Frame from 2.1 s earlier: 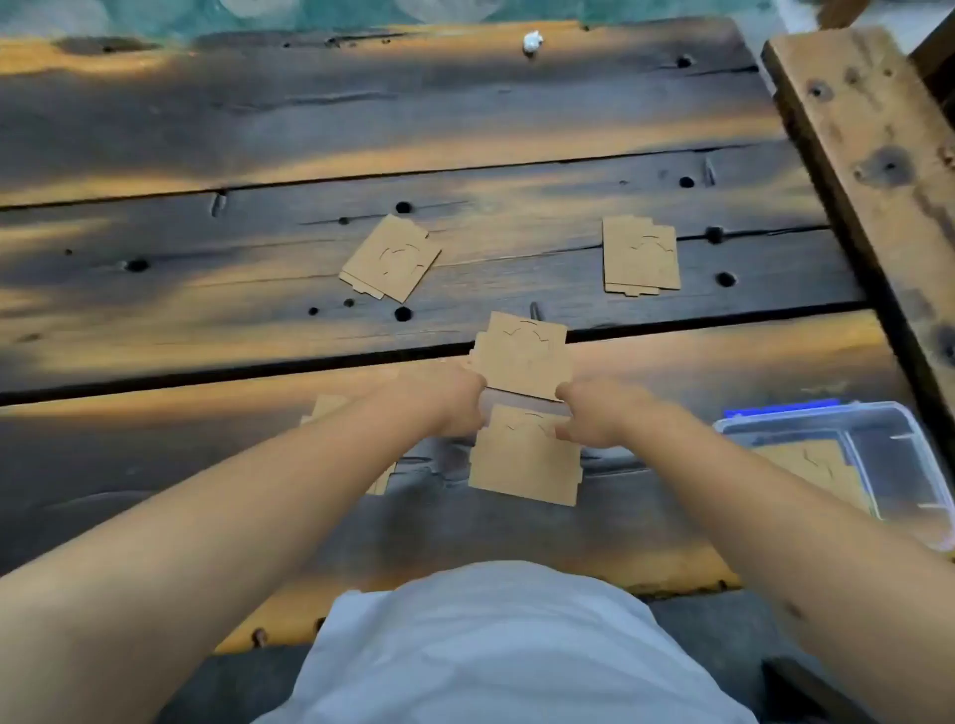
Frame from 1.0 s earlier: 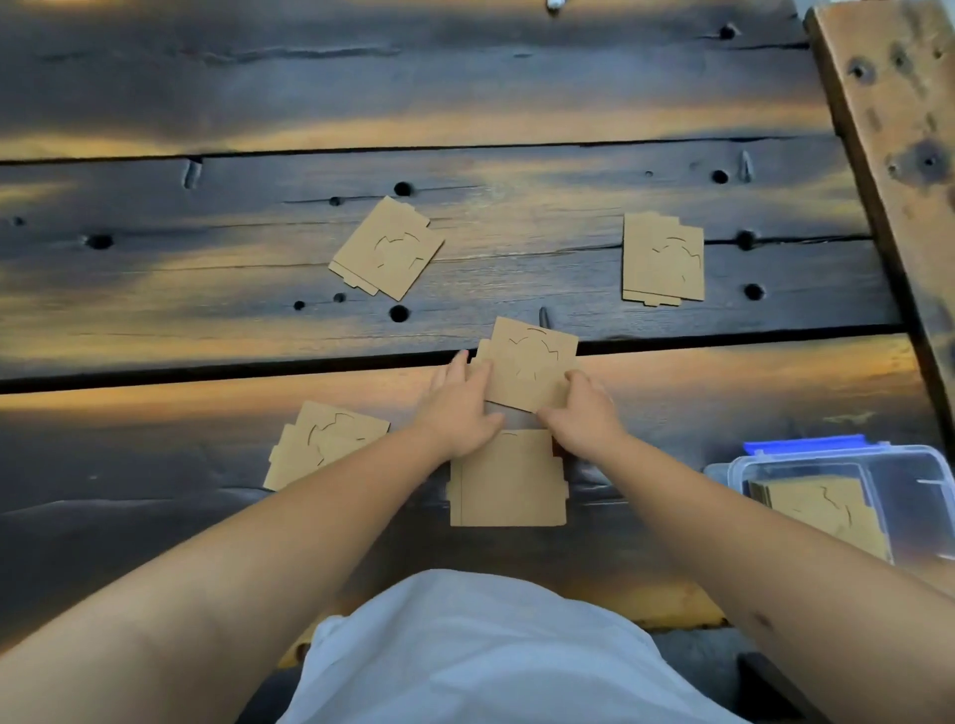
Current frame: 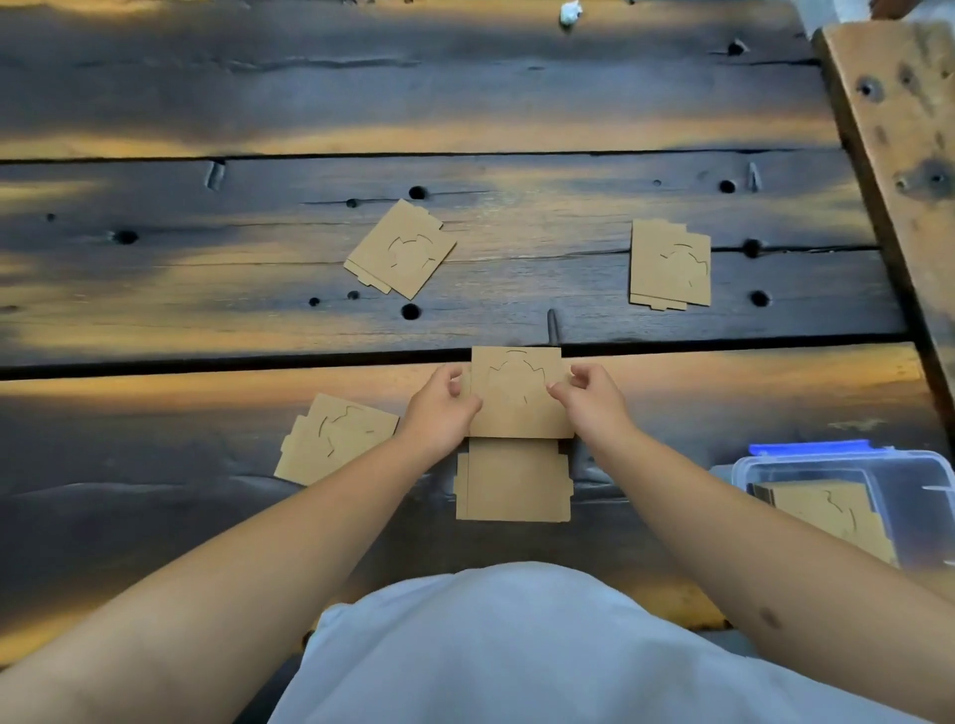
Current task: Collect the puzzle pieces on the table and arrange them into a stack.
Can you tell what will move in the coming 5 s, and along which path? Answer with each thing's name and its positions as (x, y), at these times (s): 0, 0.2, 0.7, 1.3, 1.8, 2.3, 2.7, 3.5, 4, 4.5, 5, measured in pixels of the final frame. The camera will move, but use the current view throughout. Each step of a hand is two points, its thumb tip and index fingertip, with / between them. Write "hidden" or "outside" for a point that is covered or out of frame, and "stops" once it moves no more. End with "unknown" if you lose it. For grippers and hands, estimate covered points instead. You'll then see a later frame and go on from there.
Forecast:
brown cardboard puzzle piece: (516, 393) (518, 431) (512, 484) (516, 484) (459, 494) (356, 493) (344, 470) (335, 465) (345, 448) (364, 352) (384, 297)
left hand: (478, 394)/(461, 366) (480, 429)/(464, 405) (477, 485)/(457, 460) (472, 487)/(456, 462) (416, 497)/(413, 473) (309, 491)/(311, 458) (308, 463)/(303, 432) (295, 463)/(296, 439) (308, 448)/(305, 420) (332, 336)/(331, 318) (360, 268)/(356, 251)
right hand: (548, 380)/(571, 366) (553, 417)/(573, 402) (543, 473)/(561, 456) (554, 485)/(575, 465) (499, 496)/(504, 485) (398, 497)/(405, 484) (381, 474)/(392, 471) (374, 465)/(386, 452) (388, 455)/(405, 426) (400, 367)/(414, 360) (401, 312)/(411, 309)

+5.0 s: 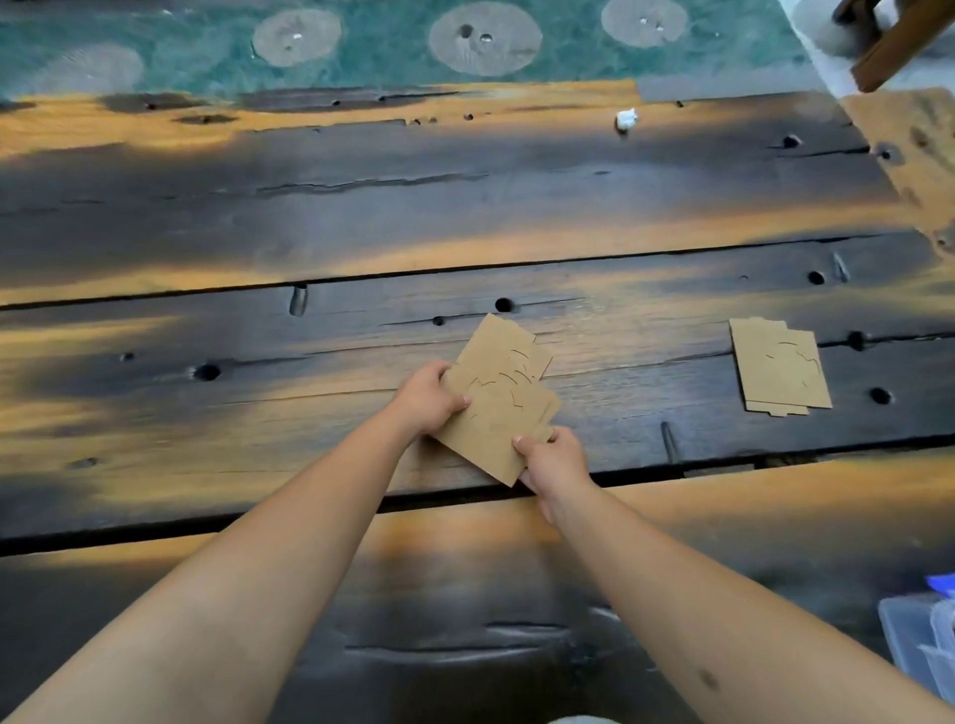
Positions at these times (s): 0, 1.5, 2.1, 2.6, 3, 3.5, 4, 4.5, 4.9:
brown cardboard puzzle piece: (495, 425) (495, 411) (532, 461) (671, 551) (730, 550) (725, 498) (694, 481) hidden hidden
brown cardboard puzzle piece: (779, 366) (779, 366) (779, 366) (779, 366) (779, 366) (774, 359) (766, 362) (766, 535) (696, 599)
left hand: (470, 398)/(458, 376) (479, 397)/(465, 344) (508, 462)/(503, 431) (643, 554)/(627, 514) (713, 556)/(680, 511) (715, 510)/(672, 464) (679, 489)/(659, 452) (689, 506)/(695, 487) (669, 623)/(639, 555)
right hand: (512, 439)/(521, 434) (505, 419)/(524, 419) (563, 464)/(573, 419) (751, 428)/(768, 400) (744, 391)/(797, 372) (718, 391)/(785, 350) (783, 446)/(770, 324) (834, 635)/(739, 501) (754, 604)/(775, 477)

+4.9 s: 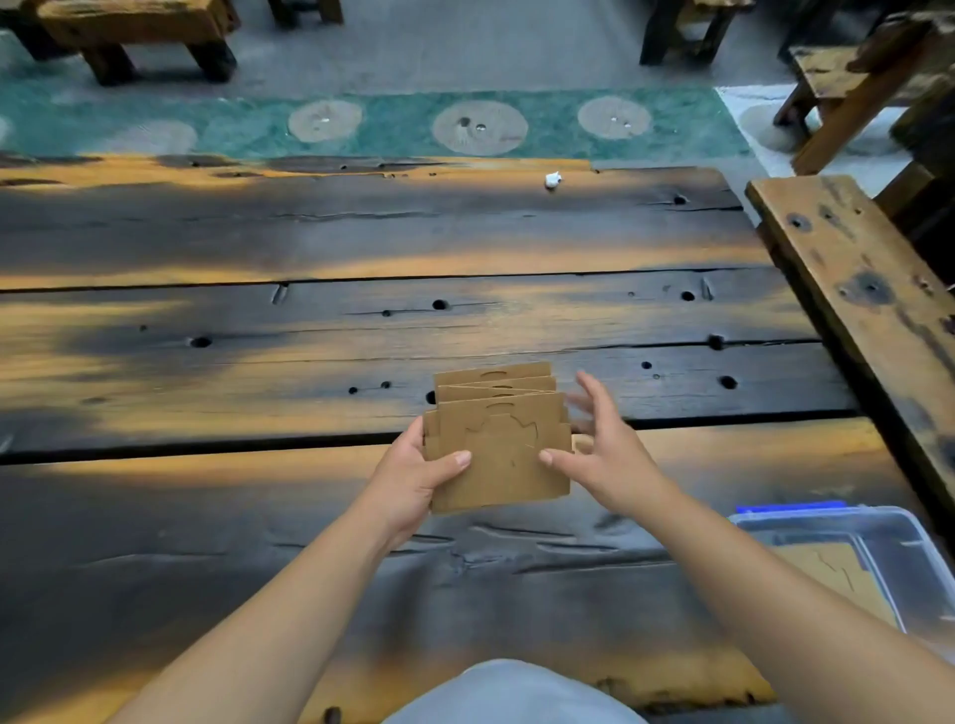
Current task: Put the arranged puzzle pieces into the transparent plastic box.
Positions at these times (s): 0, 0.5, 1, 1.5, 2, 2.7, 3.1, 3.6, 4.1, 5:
brown cardboard puzzle piece: (498, 449) (473, 490) (475, 499) (477, 499) (462, 488) (431, 531) (511, 581) (700, 616) (858, 614) (836, 601)
left hand: (474, 458)/(465, 422) (445, 503)/(433, 466) (442, 513)/(435, 497) (445, 508)/(435, 490) (426, 499)/(422, 482) (400, 540)/(397, 518) (480, 573)/(476, 551) (667, 604)/(651, 583) (835, 616)/(784, 569) (822, 609)/(796, 597)
right hand: (537, 454)/(566, 380) (499, 498)/(512, 436) (494, 509)/(505, 463) (503, 509)/(509, 489) (493, 495)/(493, 475) (473, 538)/(471, 515) (548, 596)/(549, 569) (739, 626)/(733, 602) (888, 620)/(881, 600) (881, 602)/(879, 595)

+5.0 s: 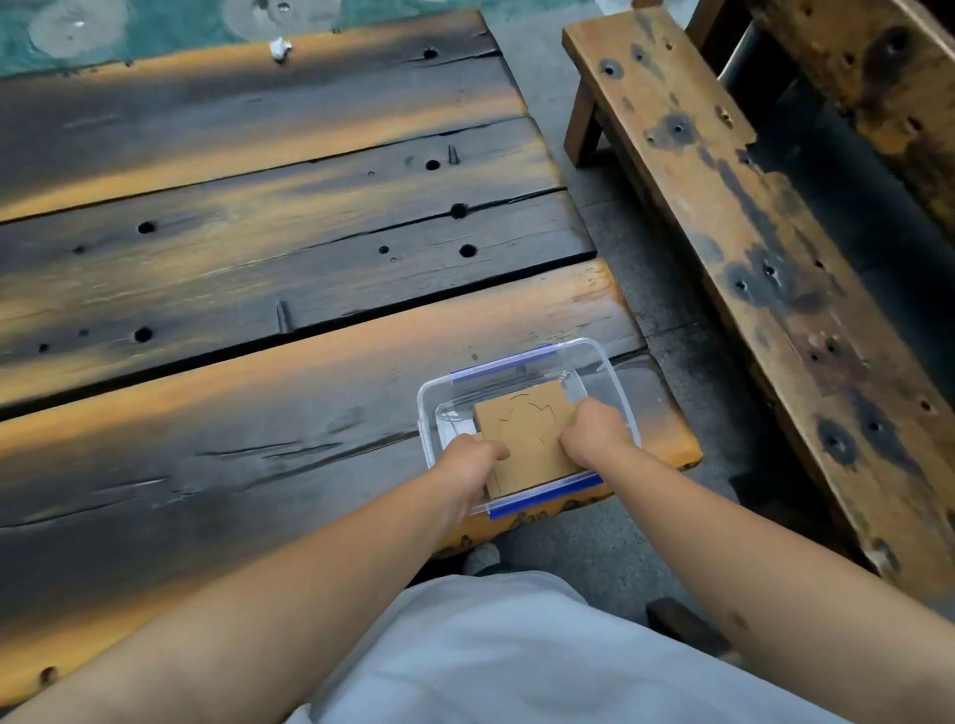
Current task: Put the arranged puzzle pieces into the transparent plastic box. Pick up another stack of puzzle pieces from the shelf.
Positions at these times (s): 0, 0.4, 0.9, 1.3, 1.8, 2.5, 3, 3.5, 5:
left hand: (504, 449)/(496, 444) (498, 422)/(473, 413) (429, 417)/(390, 335) (354, 428)/(309, 339) (401, 451)/(407, 344) outside/(751, 669) outside unknown
right hand: (571, 428)/(578, 422) (561, 419)/(574, 404) (463, 422)/(493, 348) (411, 420)/(440, 332) (439, 464)/(512, 378) outside outside unknown

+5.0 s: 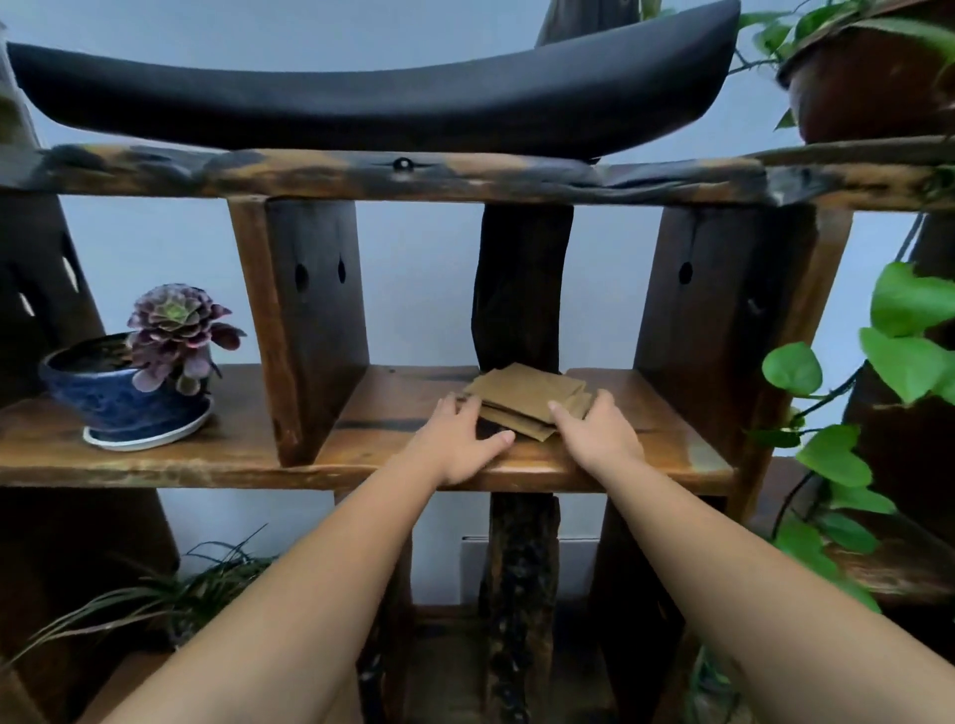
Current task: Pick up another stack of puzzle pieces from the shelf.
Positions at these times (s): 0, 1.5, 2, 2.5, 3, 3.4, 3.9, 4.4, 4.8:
stack of brown cardboard puzzle pieces: (525, 399) (506, 372) (516, 367) (522, 376) (523, 379) (527, 396) (534, 467) (593, 582) (580, 672)
left hand: (511, 431)/(477, 391) (481, 385)/(471, 345) (493, 390)/(465, 321) (502, 384)/(486, 348) (505, 391)/(480, 357) (502, 404)/(474, 360) (505, 475)/(494, 444) (570, 628)/(539, 556) (549, 723)/(512, 652)
right hand: (551, 400)/(593, 397) (525, 381)/(575, 349) (537, 389)/(566, 339) (527, 379)/(579, 343) (536, 381)/(557, 356) (553, 400)/(569, 368) (573, 470)/(584, 442) (657, 597)/(661, 560) (646, 697)/(652, 645)

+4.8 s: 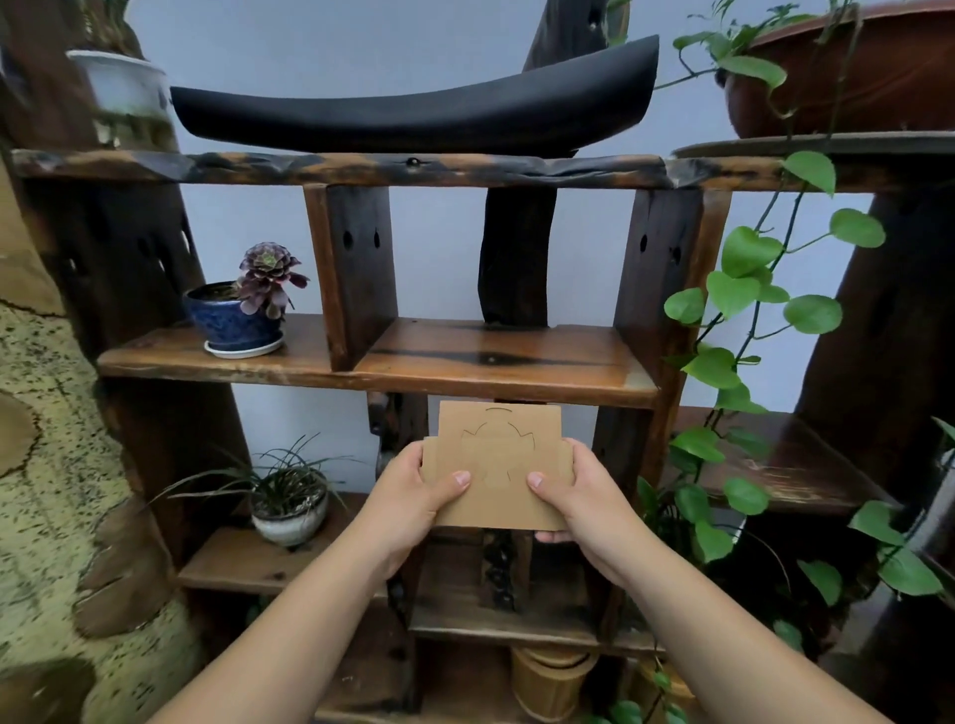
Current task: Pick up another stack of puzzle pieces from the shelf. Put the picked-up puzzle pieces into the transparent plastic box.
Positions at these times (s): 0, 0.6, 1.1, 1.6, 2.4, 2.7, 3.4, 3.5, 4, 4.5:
stack of brown cardboard puzzle pieces: (498, 464) (362, 570) outside outside hidden hidden hidden hidden hidden hidden
left hand: (470, 473)/(459, 448) (323, 590)/(305, 557) outside outside unknown
right hand: (527, 467)/(537, 444) (394, 563)/(403, 531) outside/(104, 701) outside unknown

